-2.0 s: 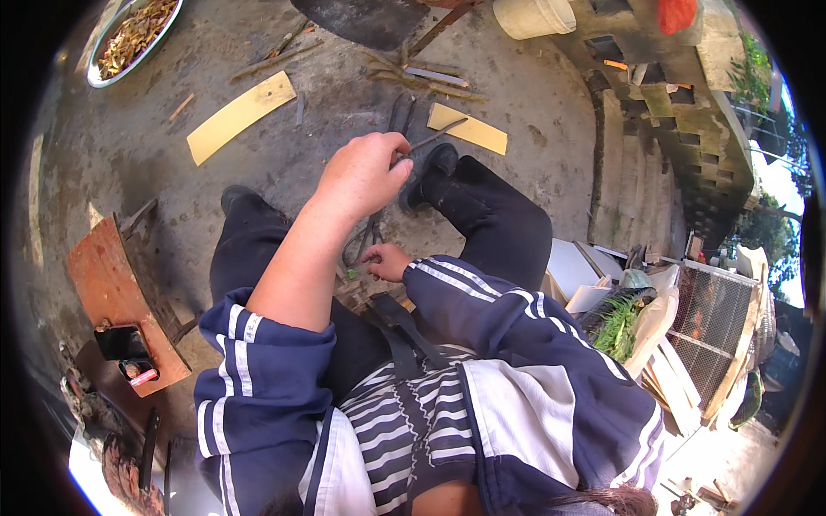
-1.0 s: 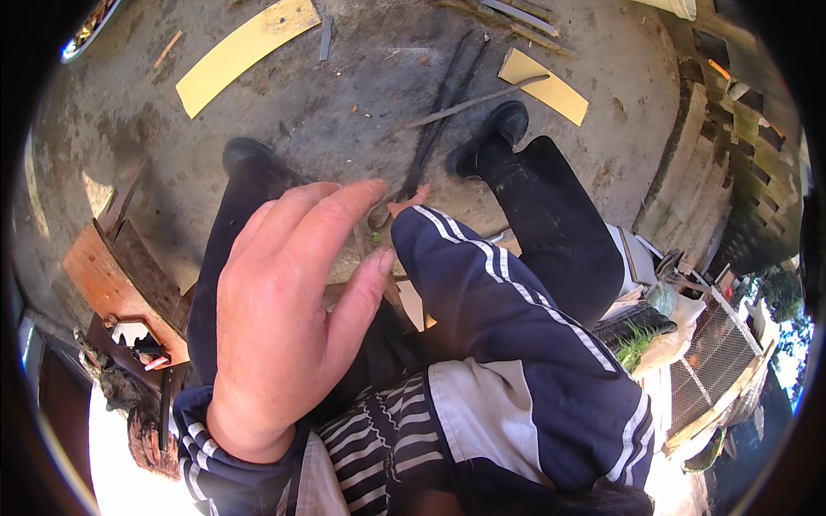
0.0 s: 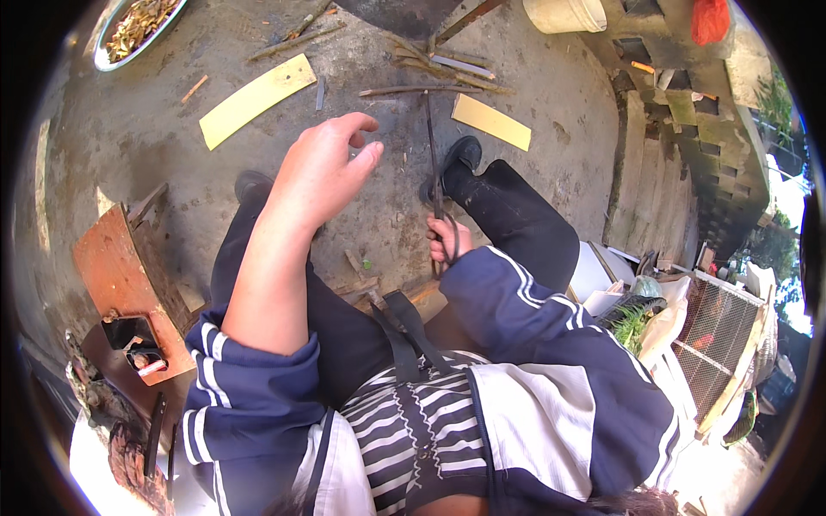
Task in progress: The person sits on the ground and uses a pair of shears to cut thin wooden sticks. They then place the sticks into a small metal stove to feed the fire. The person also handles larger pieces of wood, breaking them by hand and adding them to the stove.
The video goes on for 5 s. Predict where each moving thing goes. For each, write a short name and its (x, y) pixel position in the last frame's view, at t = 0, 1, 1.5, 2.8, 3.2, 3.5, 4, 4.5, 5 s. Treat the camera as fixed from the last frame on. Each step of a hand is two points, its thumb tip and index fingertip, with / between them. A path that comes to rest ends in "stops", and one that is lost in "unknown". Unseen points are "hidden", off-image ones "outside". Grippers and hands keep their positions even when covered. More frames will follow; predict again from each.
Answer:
long black metal tongs: (435, 181) (381, 230) (383, 221) (376, 227) (392, 249) (454, 297) (533, 134) (530, 88) (306, 155)
short flat grey strip: (320, 93) (320, 93) (320, 93) (327, 103) (378, 113) (398, 60) outside hidden hidden
left hand: (376, 148)/(373, 126) (402, 183)/(403, 160) (402, 175)/(401, 151) (398, 174)/(398, 150) (393, 173)/(393, 150) (416, 189)/(423, 164) (422, 200)/(435, 170) (419, 186)/(431, 158) (411, 262)/(411, 250)
right hand: (428, 220)/(427, 220) (401, 231)/(413, 211) (409, 228)/(410, 210) (400, 233)/(401, 218) (428, 252)/(425, 228) (490, 305)/(481, 271) (550, 197)/(533, 172) (552, 138)/(527, 118) (402, 201)/(384, 161)

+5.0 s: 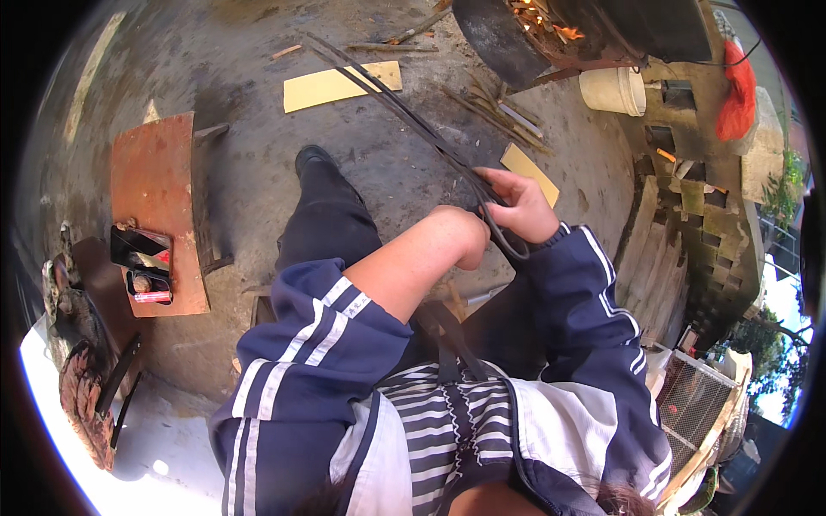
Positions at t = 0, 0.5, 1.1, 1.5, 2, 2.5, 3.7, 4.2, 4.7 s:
long black metal tongs: (432, 139) (376, 72) (381, 64) (391, 82) (395, 78) (394, 73) (381, 96) (395, 105) (400, 103)
left hand: (471, 264)/(468, 256) (475, 254)/(480, 251) (490, 243)/(495, 228) (495, 241)/(503, 224) (498, 236)/(507, 219) (496, 230)/(508, 213) stops
right hand: (482, 208)/(472, 173) (418, 93)/(417, 69) (418, 81)/(421, 71) (430, 103)/(430, 94) (432, 98)/(435, 82) (433, 91)/(437, 89) (411, 120)/(418, 111) (436, 133)/(439, 117) (437, 129)/(440, 116)

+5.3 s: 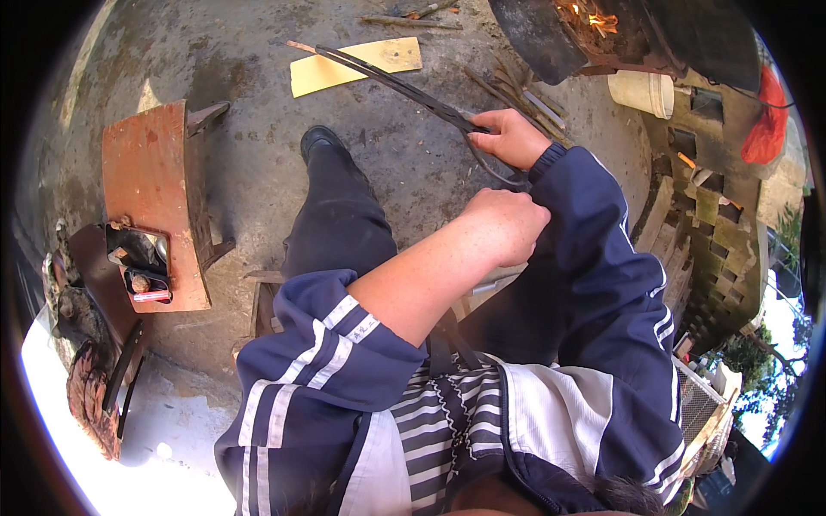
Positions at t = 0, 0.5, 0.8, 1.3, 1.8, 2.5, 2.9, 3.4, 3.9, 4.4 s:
long black metal tongs: (426, 101) (474, 210) (452, 230) (445, 221) (481, 223) (501, 276) (511, 302) (517, 300) (546, 284) (634, 148)
small orange-tan wood piece: (303, 46) (303, 46) (303, 46) (309, 51) (311, 36) (490, 80) (512, 94) (536, 151) (554, 107) hidden
left hand: (521, 240)/(524, 227) (289, 70)/(295, 57) (287, 59)/(297, 49) (290, 63)/(290, 60) (304, 52)/(300, 47) (426, 72)/(413, 42) (452, 72)/(437, 45) (432, 77)/(416, 59) (464, 97)/(439, 78) (503, 122)/(484, 91)
right hand: (470, 140)/(469, 128) (526, 283)/(518, 262) (512, 300)/(506, 279) (517, 289)/(507, 269) (522, 309)/(514, 278) (526, 396)/(513, 362) (532, 410)/(515, 377) (527, 410)/(518, 373) (549, 398)/(529, 362) (629, 193)/(611, 169)

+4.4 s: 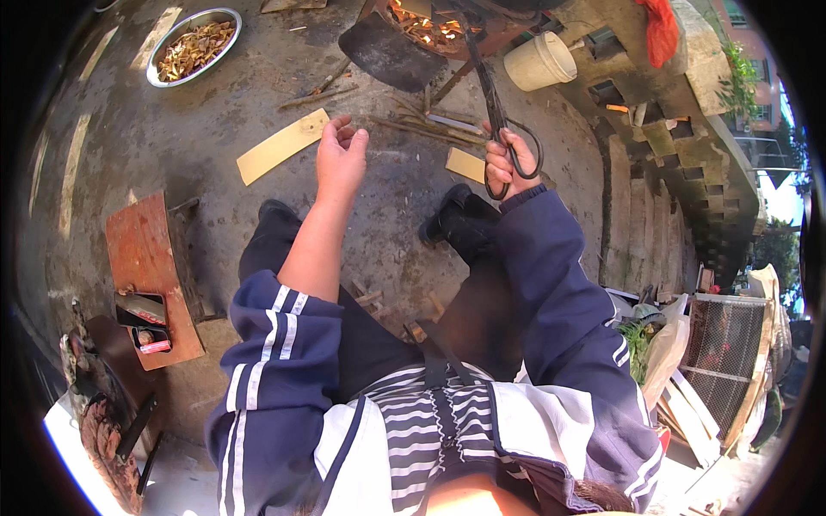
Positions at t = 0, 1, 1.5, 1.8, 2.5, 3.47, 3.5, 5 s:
long black metal tongs: (490, 97) (470, 57) (462, 33) (463, 33) (462, 29) (458, 57) (457, 57) (507, 202)
left hand: (365, 131)/(349, 118) (370, 128)/(355, 109) (380, 122)/(364, 102) (380, 121)/(364, 101) (383, 120)/(369, 100) (388, 122)/(375, 101) (388, 122)/(376, 101) (376, 113)/(363, 95)
right hand: (507, 134)/(484, 126) (488, 84)/(472, 87) (469, 37)/(467, 50) (462, 26)/(469, 44) (462, 19)/(466, 37) (480, 79)/(457, 82) (478, 80)/(455, 82) (566, 292)/(535, 273)

